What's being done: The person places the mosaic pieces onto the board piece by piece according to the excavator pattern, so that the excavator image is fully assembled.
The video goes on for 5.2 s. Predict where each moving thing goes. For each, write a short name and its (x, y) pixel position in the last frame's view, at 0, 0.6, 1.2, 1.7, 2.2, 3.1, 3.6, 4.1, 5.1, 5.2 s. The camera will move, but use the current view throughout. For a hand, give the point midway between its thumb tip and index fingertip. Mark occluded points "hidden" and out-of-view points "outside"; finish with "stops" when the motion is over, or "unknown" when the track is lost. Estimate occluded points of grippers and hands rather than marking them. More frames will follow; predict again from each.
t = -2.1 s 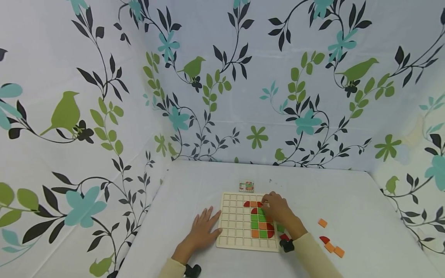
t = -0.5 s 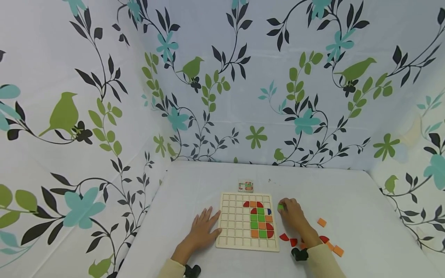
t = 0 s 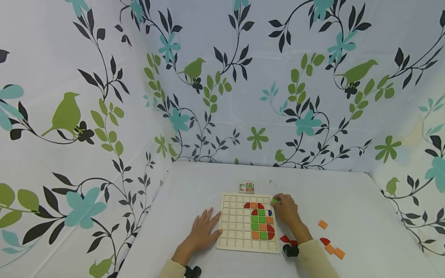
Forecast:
green square tile: (275, 202) (246, 211) stops
orange square tile: (323, 224) (323, 224) (323, 224) (323, 224) (323, 219) (306, 216) (284, 212) (255, 212) (247, 219) (247, 219)
right hand: (269, 200) (242, 210) (243, 213) (263, 214) (312, 220) (301, 216) (279, 211) (250, 213) (244, 220) (248, 220)

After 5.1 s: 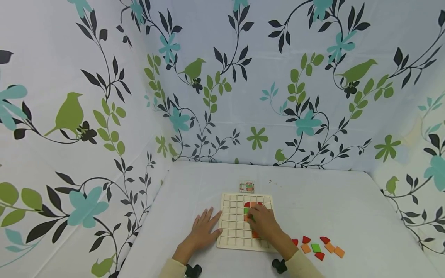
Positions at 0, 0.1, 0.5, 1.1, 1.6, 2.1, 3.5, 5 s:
red quarter-circle tile: (284, 238) (284, 238) (284, 238) (284, 238) (288, 231) (289, 231) (267, 213) (247, 224)
right hand: (244, 219) (249, 219) (281, 229) (282, 237) (280, 232) (281, 231) (261, 215) (242, 227)

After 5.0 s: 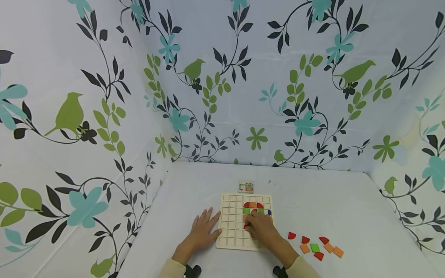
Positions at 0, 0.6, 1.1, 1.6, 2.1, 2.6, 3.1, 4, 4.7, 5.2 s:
red quarter-circle tile: (292, 236) (292, 236) (291, 234) (287, 234) (286, 223) (276, 220) (246, 232) stops
right hand: (241, 227) (248, 226) (286, 235) (281, 235) (280, 226) (269, 222) (242, 234) (242, 234) (278, 228) (301, 227)

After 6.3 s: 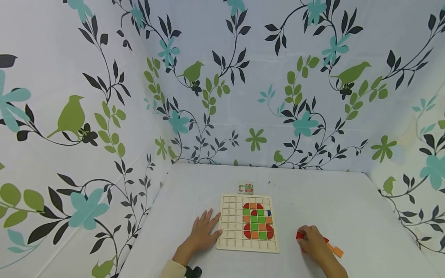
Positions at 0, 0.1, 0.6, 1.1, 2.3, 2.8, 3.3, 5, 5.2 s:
orange square tile: (304, 249) (304, 249) (304, 247) (303, 240) (246, 206) (239, 211) stops
orange square tile: (339, 252) (339, 252) (339, 252) (339, 252) (339, 252) (339, 252) (339, 252) hidden (331, 233)
right hand: (293, 235) (293, 233) (295, 242) (297, 237) (242, 206) (233, 214) (235, 213) unknown

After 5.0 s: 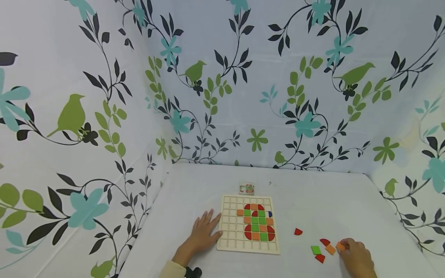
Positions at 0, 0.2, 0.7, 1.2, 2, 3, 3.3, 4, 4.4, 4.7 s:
red quarter-circle tile: (298, 232) (298, 232) (298, 232) (298, 232) (298, 232) (298, 232) (298, 232) (291, 229) (288, 228) (287, 224)
orange square tile: hidden (333, 235) (291, 212) (244, 208) (233, 211) stops

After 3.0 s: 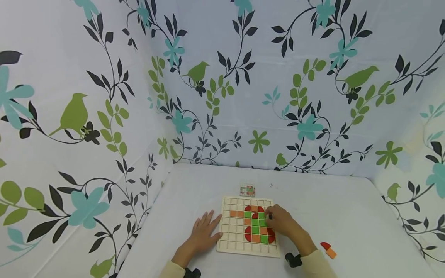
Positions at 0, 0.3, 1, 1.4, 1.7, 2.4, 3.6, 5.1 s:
red quarter-circle tile: (298, 234) (298, 234) (292, 232) (289, 230) (287, 226) (281, 206) (225, 213) (227, 214)

